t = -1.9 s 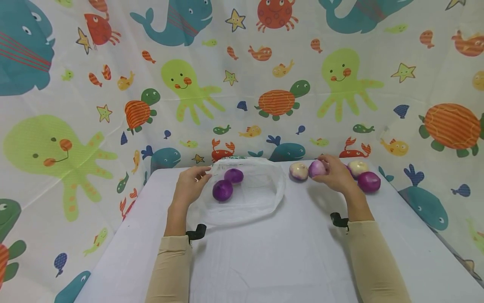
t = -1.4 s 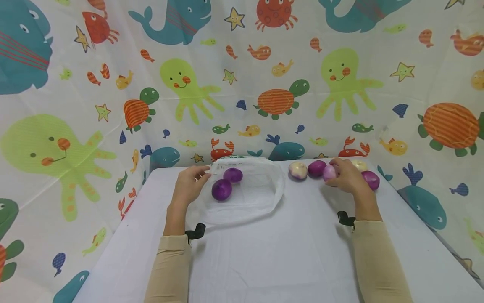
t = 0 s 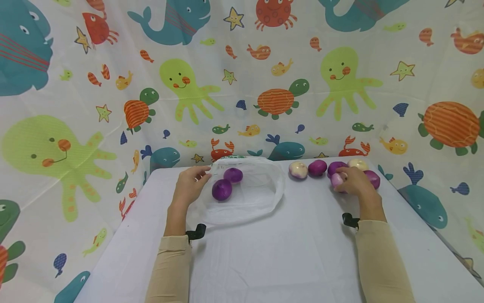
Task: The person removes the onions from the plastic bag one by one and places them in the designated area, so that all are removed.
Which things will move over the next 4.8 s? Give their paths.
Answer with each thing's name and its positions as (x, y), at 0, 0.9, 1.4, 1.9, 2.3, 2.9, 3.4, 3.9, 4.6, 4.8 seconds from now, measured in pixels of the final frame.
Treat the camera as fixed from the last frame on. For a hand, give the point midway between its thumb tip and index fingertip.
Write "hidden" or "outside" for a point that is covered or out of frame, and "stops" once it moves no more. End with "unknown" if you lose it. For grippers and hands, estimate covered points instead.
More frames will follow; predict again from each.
right hand: (332, 179) (337, 179) (338, 178) (326, 168) (319, 162) (304, 164) (292, 165) (287, 166) (262, 179) (259, 181)

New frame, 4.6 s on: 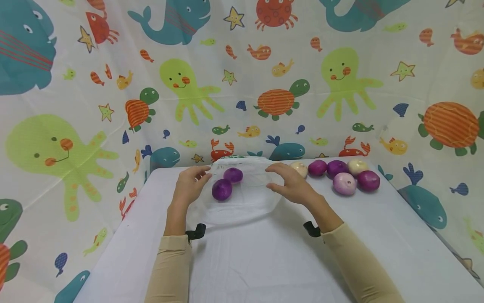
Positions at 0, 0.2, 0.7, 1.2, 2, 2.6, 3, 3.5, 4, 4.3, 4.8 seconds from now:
large dark purple onion: (222, 189) (222, 189) (222, 189) (222, 189) (222, 189) (222, 190) (223, 194) (223, 197) (224, 196) (226, 194) (236, 187)
right hand: (262, 179) (259, 181) (242, 185) (229, 186) (220, 189) (216, 192) (216, 194) (215, 198) (216, 197) (218, 195) (227, 188)

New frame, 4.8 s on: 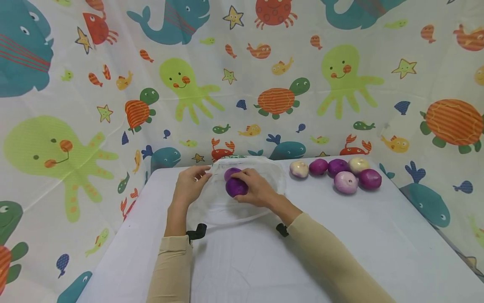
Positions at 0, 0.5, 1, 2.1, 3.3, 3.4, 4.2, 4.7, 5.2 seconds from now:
large dark purple onion: (237, 187) (245, 182) (260, 172) (289, 161) (305, 164) (306, 165) (314, 174) (316, 175) (318, 178)
right hand: (228, 188) (237, 184) (252, 174) (280, 160) (297, 162) (299, 163) (306, 174) (308, 175) (310, 178)

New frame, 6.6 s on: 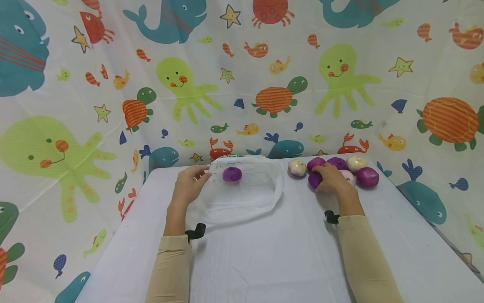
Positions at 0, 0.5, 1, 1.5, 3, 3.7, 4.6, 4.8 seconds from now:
right hand: (311, 179) (298, 173) (278, 170) (272, 172) (241, 183) (230, 186) (223, 183) (224, 183)

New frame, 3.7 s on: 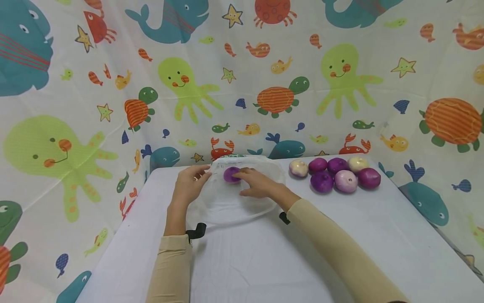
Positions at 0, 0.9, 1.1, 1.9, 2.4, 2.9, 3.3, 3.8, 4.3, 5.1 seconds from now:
small purple onion: (233, 174) (232, 175) (232, 175) (232, 186) (235, 184) (242, 182) (249, 177) (254, 177) (260, 172) (279, 157)
right hand: (231, 185) (225, 182) (225, 182) (224, 188) (226, 187) (231, 185) (237, 181) (242, 180) (251, 175) (268, 159)

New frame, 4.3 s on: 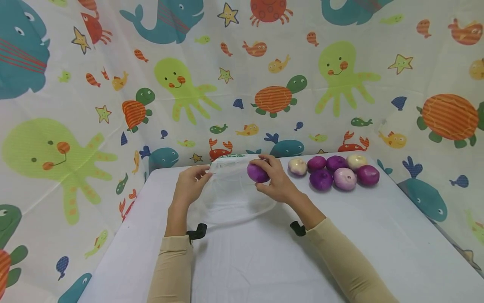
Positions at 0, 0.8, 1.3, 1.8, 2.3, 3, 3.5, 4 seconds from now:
small purple onion: (259, 172) (277, 156) (285, 155) (292, 161) (293, 172) (295, 180) stops
right hand: (249, 174) (266, 158) (276, 154) (285, 160) (286, 173) (288, 181) stops

